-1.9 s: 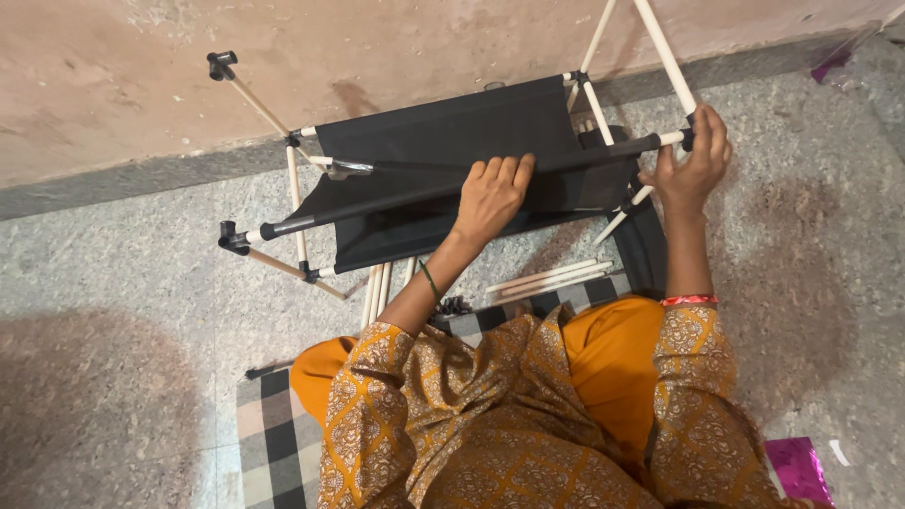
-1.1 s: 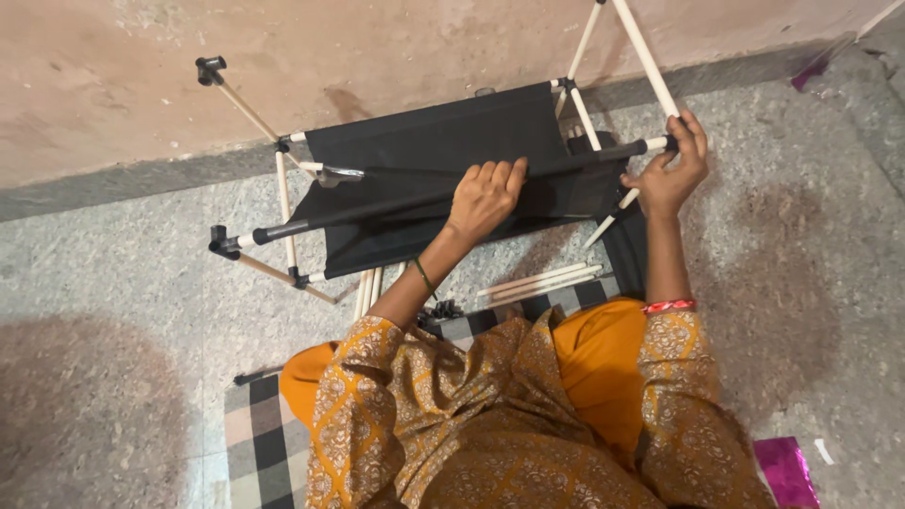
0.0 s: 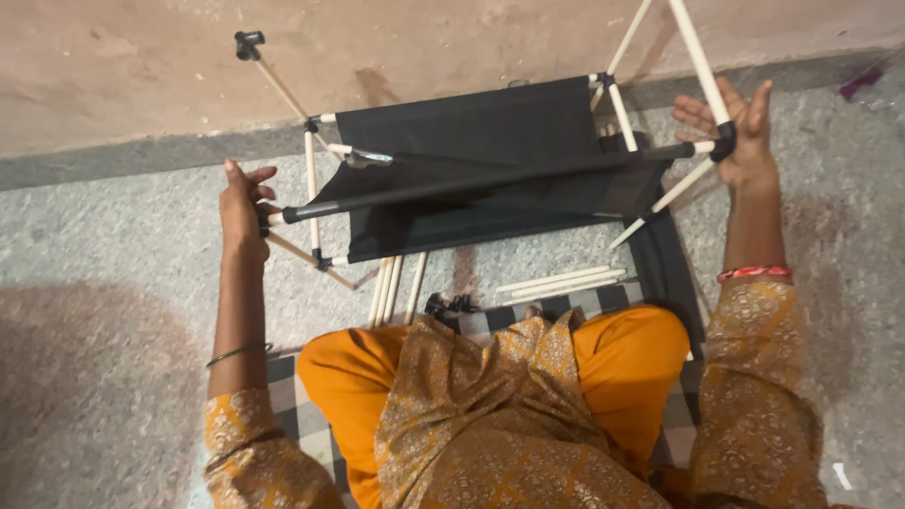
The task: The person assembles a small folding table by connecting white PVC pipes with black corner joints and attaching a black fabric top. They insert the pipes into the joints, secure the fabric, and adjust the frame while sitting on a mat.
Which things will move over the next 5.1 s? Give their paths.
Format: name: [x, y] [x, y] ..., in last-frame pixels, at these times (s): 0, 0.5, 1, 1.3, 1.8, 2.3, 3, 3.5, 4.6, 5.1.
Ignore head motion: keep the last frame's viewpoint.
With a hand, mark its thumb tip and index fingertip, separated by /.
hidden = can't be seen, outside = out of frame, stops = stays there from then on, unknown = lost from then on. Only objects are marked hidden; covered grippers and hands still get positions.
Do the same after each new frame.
white pipe rack frame with black joints: [481, 164] [478, 161] [473, 164] [474, 161] [472, 160] [484, 154] [478, 160] [478, 160] [460, 157] [482, 147]
black fabric top panel with rods: [488, 184] [485, 179] [491, 179] [494, 177] [494, 176] [502, 176] [490, 183] [494, 195] [468, 146] [458, 107]
left hand: [227, 161]/[272, 171] [251, 160]/[263, 160] [339, 205]/[327, 183] [334, 199]/[322, 196] [326, 195]/[321, 186] [225, 201]/[214, 175] [277, 200]/[252, 189] [270, 204]/[248, 191] [200, 173]/[216, 153] [253, 23]/[248, 11]
right hand: [772, 87]/[711, 75] [767, 84]/[725, 67] [676, 154]/[672, 129] [679, 152]/[678, 135] [687, 153]/[685, 141] [692, 134]/[706, 115] [724, 120]/[743, 109] [710, 146]/[731, 125] [398, 103]/[396, 78] [361, 29]/[354, 5]

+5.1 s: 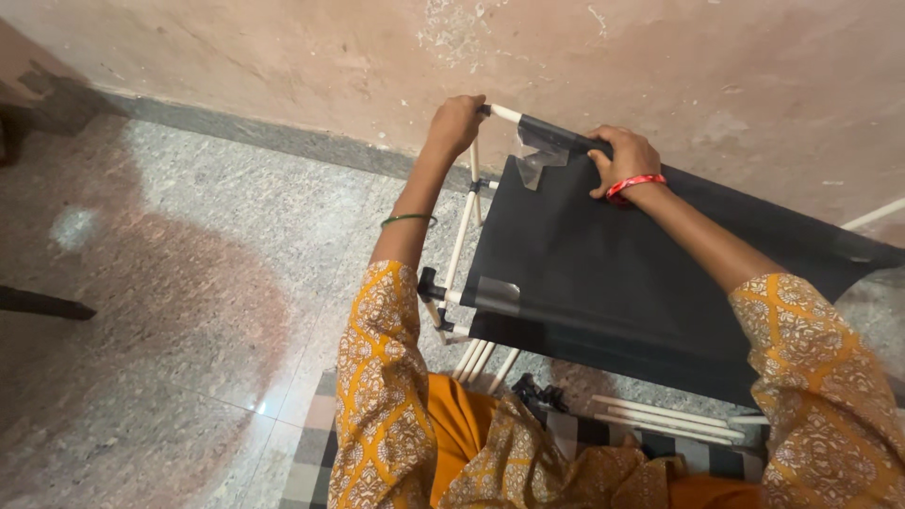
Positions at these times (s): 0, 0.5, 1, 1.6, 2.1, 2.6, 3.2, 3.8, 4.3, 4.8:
white pipe rack frame with black joints: [636, 290] [653, 289] [650, 281] [658, 288] [642, 300] [603, 284] [575, 287] [573, 294] [563, 293] [559, 293]
black fabric top panel with rods: [658, 269] [674, 249] [662, 245] [672, 254] [662, 264] [627, 261] [607, 263] [603, 269] stops
left hand: [483, 114]/[482, 101] [478, 121]/[481, 104] [481, 120]/[489, 106] [481, 123]/[478, 100] [507, 132]/[503, 99] [876, 230]/[861, 210] [883, 191]/[893, 187] [865, 201]/[894, 193] [885, 210]/outside outside/[890, 203]
right hand: [588, 160]/[592, 137] [590, 149]/[591, 127] [562, 147]/[556, 125] [558, 150]/[556, 127] outside outside outside outside outside outside

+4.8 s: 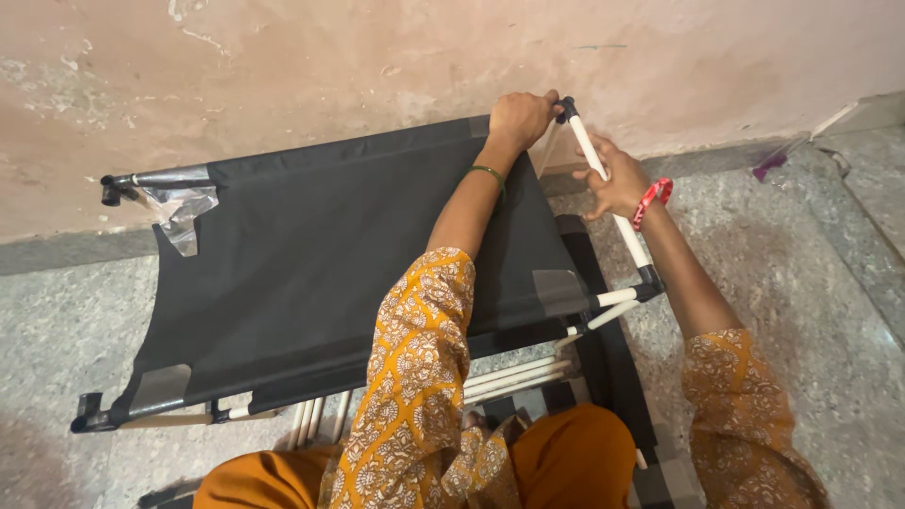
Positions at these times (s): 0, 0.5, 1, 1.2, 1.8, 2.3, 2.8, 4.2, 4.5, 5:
white pipe rack frame with black joints: [371, 286] [386, 287] [390, 269] [385, 266] [382, 264] [396, 261] [392, 273] [408, 294] [405, 296] [380, 306]
black fabric top panel with rods: [353, 262] [362, 257] [376, 238] [370, 235] [372, 232] [386, 225] [383, 228] [399, 261] [406, 266] [372, 257]
left hand: [560, 109]/[547, 104] [490, 104]/[475, 77] [386, 134]/[369, 139] [389, 133]/[372, 138] [395, 132]/[378, 135] [383, 150]/[364, 126] [91, 348]/[103, 324] [130, 374]/[146, 349] [152, 372]/[181, 354] [109, 402]/[163, 350]
right hand: [590, 177]/[585, 134] [589, 179]/[587, 141] [594, 168]/[593, 130] [591, 170]/[593, 133] [586, 171]/[588, 132] [590, 190]/[598, 132] [626, 193]/[612, 177] [554, 349]/[560, 334] [507, 384]/[504, 371] [483, 380]/[485, 377]

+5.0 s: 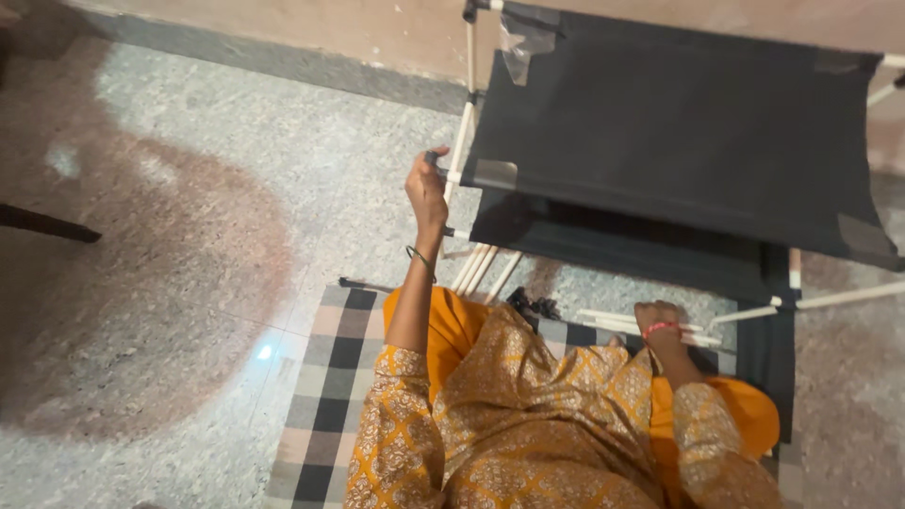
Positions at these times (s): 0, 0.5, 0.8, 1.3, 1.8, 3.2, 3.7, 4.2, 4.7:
white pipe rack frame with black joints: [658, 177] [658, 173] [660, 168] [657, 168] [653, 170] [655, 167] [656, 165] stops
black fabric top panel with rods: [679, 127] [678, 120] [673, 115] [670, 114] [666, 116] [669, 111] [675, 107] [670, 106] [666, 102]
short white PVC pipe: [639, 321] [581, 270] [538, 95] [513, 76] [460, 81] [445, 75] stops
left hand: [422, 166]/[446, 151] [427, 157]/[452, 158] [428, 159]/[444, 172] stops
right hand: [643, 311]/[643, 311] [597, 279]/[596, 266] [538, 105]/[533, 76] [510, 88]/[507, 60] [443, 98]/[466, 71] [416, 93]/[455, 56] [422, 92]/[458, 56] [418, 100]/[458, 57] [419, 101]/[456, 63]

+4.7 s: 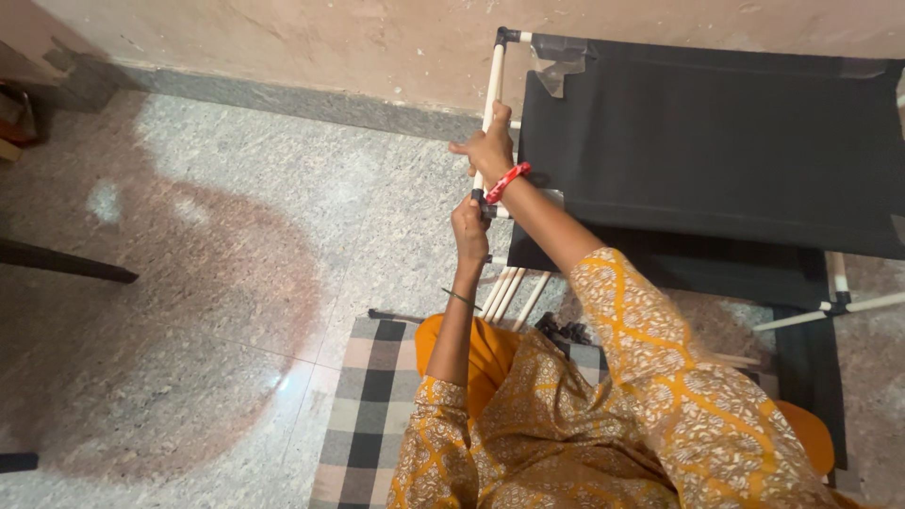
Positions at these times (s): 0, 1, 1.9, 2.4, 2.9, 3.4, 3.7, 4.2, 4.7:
black fabric top panel with rods: [710, 141] [709, 158] [726, 163] [719, 160] [724, 160] [727, 161] [726, 163] [728, 164] [718, 151]
short white PVC pipe: [489, 117] [492, 129] [504, 129] [500, 124] [495, 123] [501, 123] stops
left hand: [471, 198]/[487, 213] [475, 172]/[488, 179] [485, 175]/[498, 176] [481, 158]/[493, 174] [477, 161]/[487, 178] [493, 151]/[496, 155] [489, 145]/[495, 168] [491, 145]/[497, 169] [489, 139]/[486, 162]
right hand: [458, 141]/[493, 106] outside outside outside outside outside outside outside outside

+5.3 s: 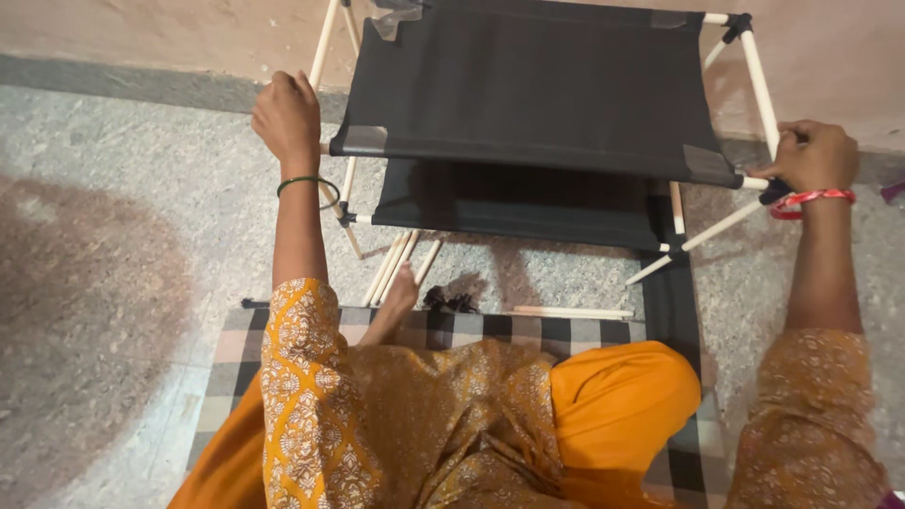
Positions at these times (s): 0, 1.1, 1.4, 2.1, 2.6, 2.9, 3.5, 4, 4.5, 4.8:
white pipe rack frame with black joints: [526, 124] [521, 125] [517, 126] [535, 124] [528, 114] [525, 120] [505, 77] [514, 94] stops
black fabric top panel with rods: [530, 85] [529, 95] [525, 100] [544, 89] [536, 82] [537, 88] [509, 44] [518, 61] stops
short white PVC pipe: [320, 59] [300, 87] [302, 90] [308, 79] [306, 61] [304, 67] [296, 18] [307, 33] stops
left hand: [299, 76]/[292, 94] outside outside outside outside outside [462, 181]/[460, 180] [436, 132]/[434, 136] [436, 135]/[432, 128] [454, 169]/[458, 177]
right hand: [777, 143]/[783, 138] [720, 85]/[757, 37] [721, 80]/[751, 23] [719, 71]/[767, 9] [711, 4]/outside [714, 12]/outside [679, 169]/[659, 171] [679, 165]/[670, 154] [676, 168]/[665, 140] [665, 162]/[652, 164]

